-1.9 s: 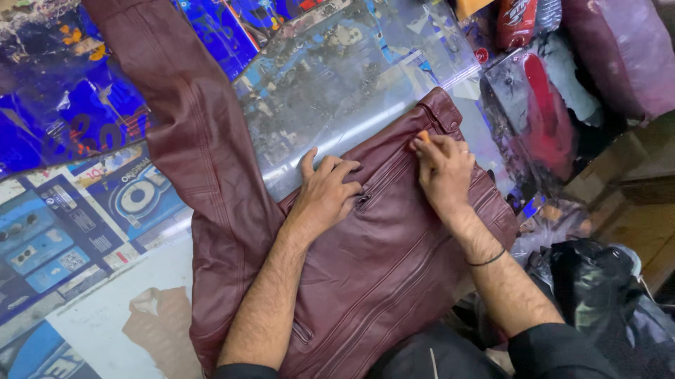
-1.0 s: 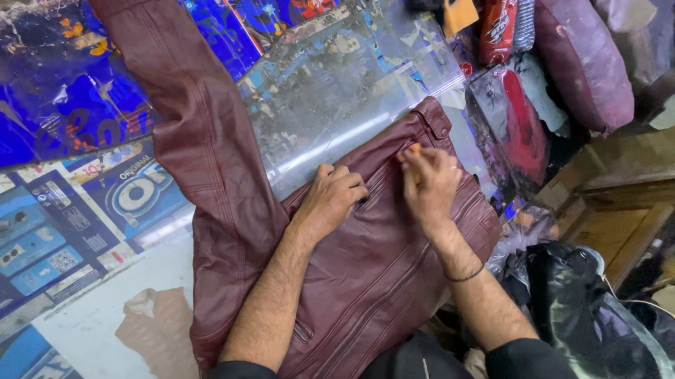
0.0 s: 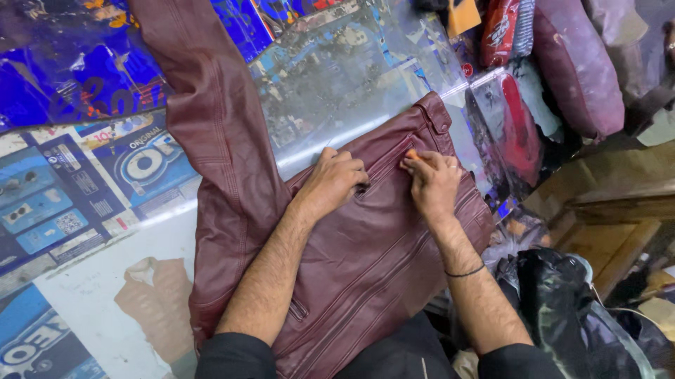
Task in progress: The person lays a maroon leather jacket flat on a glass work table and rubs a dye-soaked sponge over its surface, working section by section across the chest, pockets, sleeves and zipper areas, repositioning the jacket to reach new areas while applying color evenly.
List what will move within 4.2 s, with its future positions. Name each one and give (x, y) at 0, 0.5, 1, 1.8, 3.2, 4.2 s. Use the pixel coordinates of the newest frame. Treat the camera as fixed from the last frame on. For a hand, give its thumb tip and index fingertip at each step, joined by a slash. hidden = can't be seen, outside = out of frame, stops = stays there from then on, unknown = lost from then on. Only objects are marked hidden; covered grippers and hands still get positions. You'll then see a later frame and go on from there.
dye-soaked orange sponge: (410, 157) (428, 140) (362, 188) (363, 198) (415, 162) (492, 96)
left hand: (356, 186)/(366, 182) (382, 147)/(389, 146) (350, 145)/(360, 123) (350, 139)/(364, 113) (343, 146)/(347, 124) (298, 255)/(289, 222)
right hand: (408, 170)/(402, 163) (428, 154)/(424, 145) (385, 194)/(373, 186) (386, 201)/(369, 195) (414, 177)/(409, 167) (494, 106)/(497, 97)

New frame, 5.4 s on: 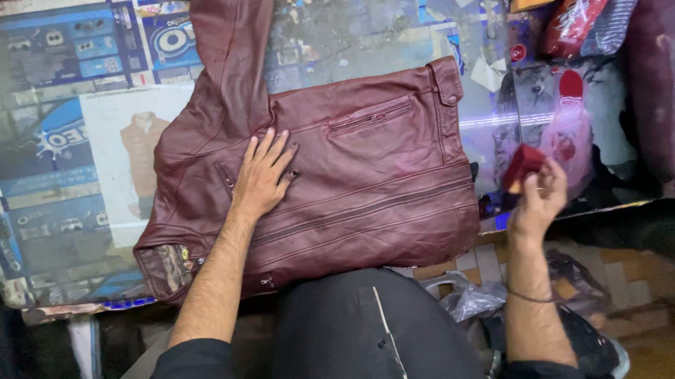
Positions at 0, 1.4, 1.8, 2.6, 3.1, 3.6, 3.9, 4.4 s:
dye-soaked orange sponge: (524, 168) (470, 194) (470, 192) (458, 202) (464, 200) (470, 184) (393, 96) (258, 27)
left hand: (292, 175)/(294, 145) (322, 229)/(327, 187) (321, 227)/(329, 196) (332, 103)/(331, 94) (280, 132)/(280, 105) (192, 295)/(181, 291) (261, 298)/(249, 282) (270, 267)/(260, 256)
right hand: (532, 174)/(545, 158) (495, 204)/(482, 183) (495, 202)/(481, 180) (481, 214)/(474, 195) (486, 214)/(477, 193) (466, 194)/(480, 176) (404, 112)/(378, 96) (264, 22)/(257, 11)

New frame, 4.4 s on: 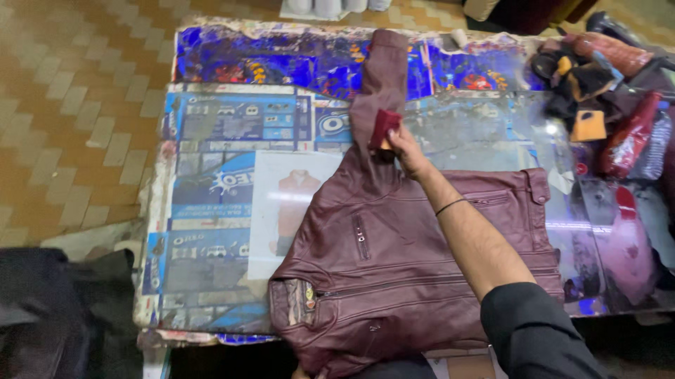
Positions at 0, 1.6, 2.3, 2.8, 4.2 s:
maroon leather jacket: (411, 258) (405, 190) (404, 190) (385, 213) (396, 202)
dye-soaked orange sponge: (385, 131) (538, 348) (511, 245) (510, 298) (529, 232)
left hand: (330, 338)/(319, 325) (401, 150)/(415, 124) (322, 319)/(288, 310) (295, 347)/(256, 328) (498, 207)/(509, 191)
right hand: (394, 128)/(384, 120) (557, 369)/(518, 327) (517, 252)/(502, 230) (522, 309)/(506, 279) (516, 247)/(525, 235)

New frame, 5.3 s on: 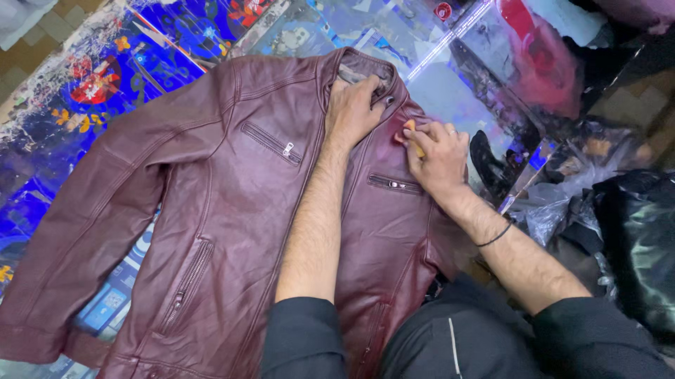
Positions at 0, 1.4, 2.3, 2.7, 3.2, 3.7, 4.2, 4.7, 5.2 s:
maroon leather jacket: (276, 216) (293, 235) stops
dye-soaked orange sponge: (409, 132) (403, 128) (408, 105) (416, 110) (448, 126) (422, 139) (415, 145) (413, 136) (397, 135)
left hand: (385, 102)/(378, 85) (392, 96)/(386, 78) (392, 92)/(389, 76) (392, 90)/(392, 75) (392, 89)/(395, 72) (507, 227)/(504, 182) (493, 206)/(485, 176) (494, 216)/(473, 170) (494, 215)/(483, 175)
right hand: (401, 153)/(397, 144) (414, 137)/(404, 134) (424, 119)/(410, 113) (432, 123)/(416, 118) (466, 137)/(450, 130) (442, 143)/(422, 142) (439, 146)/(419, 148) (436, 154)/(417, 155) (422, 148)/(407, 152)

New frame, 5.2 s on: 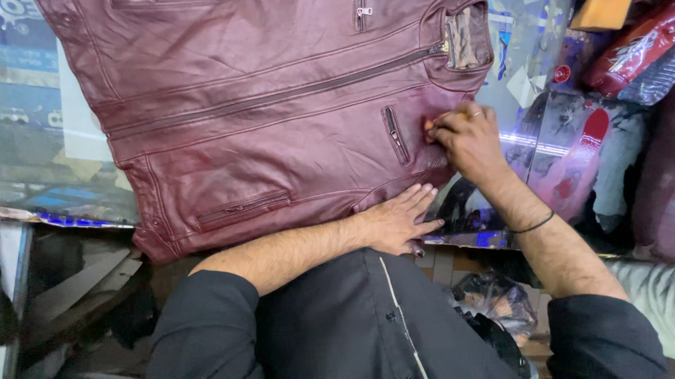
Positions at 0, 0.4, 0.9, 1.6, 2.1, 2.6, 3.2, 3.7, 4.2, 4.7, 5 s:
dye-soaked orange sponge: (430, 127) (408, 150) (404, 105) (454, 101) (408, 97) (397, 100) (443, 94) (439, 95) (396, 107) (383, 107) (405, 114)
left hand: (416, 253)/(442, 221) (417, 253)/(443, 224) (415, 251)/(442, 224) (418, 253)/(448, 224) (409, 256)/(441, 227) (406, 269)/(442, 237) (404, 266)/(446, 231) (407, 270)/(452, 231) (406, 266)/(429, 248) (406, 265)/(442, 242) (411, 258)/(453, 230)
right hand: (433, 156)/(421, 147) (427, 157)/(412, 149) (420, 115)/(407, 110) (445, 120)/(440, 112) (409, 110)/(409, 102) (400, 112)/(398, 103) (431, 107)/(429, 100) (434, 109)/(431, 100) (398, 118)/(398, 110) (397, 119)/(390, 108) (419, 125)/(410, 116)

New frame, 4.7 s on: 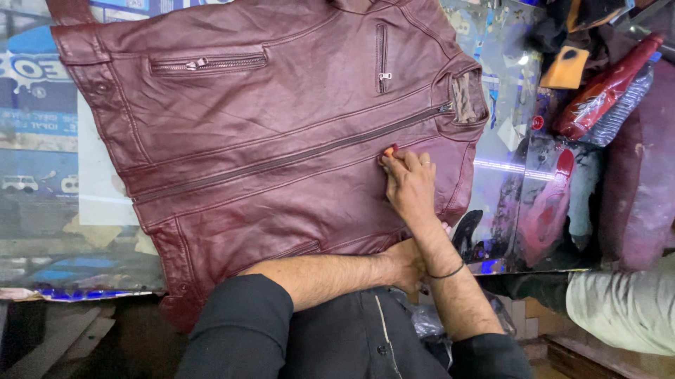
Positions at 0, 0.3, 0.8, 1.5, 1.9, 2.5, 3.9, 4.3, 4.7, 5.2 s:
dye-soaked orange sponge: (389, 153) (409, 158) (408, 183) (417, 204) (433, 208) (437, 203) (435, 203) (413, 167) (431, 215) (401, 164)
left hand: (414, 295)/(444, 270) (418, 288)/(454, 259) (418, 287)/(452, 259) (418, 295)/(453, 263) (408, 293)/(444, 271) (404, 293)/(436, 273) (412, 296)/(454, 275) (409, 297)/(452, 275) (411, 298)/(454, 275) (411, 298)/(458, 274)
right hand: (402, 163)/(396, 153) (423, 168)/(415, 160) (418, 200)/(402, 189) (432, 224)/(413, 211) (434, 229)/(424, 216) (435, 219)/(429, 210) (448, 223)/(430, 211) (424, 177)/(413, 170) (444, 231)/(428, 218) (408, 185)/(396, 172)

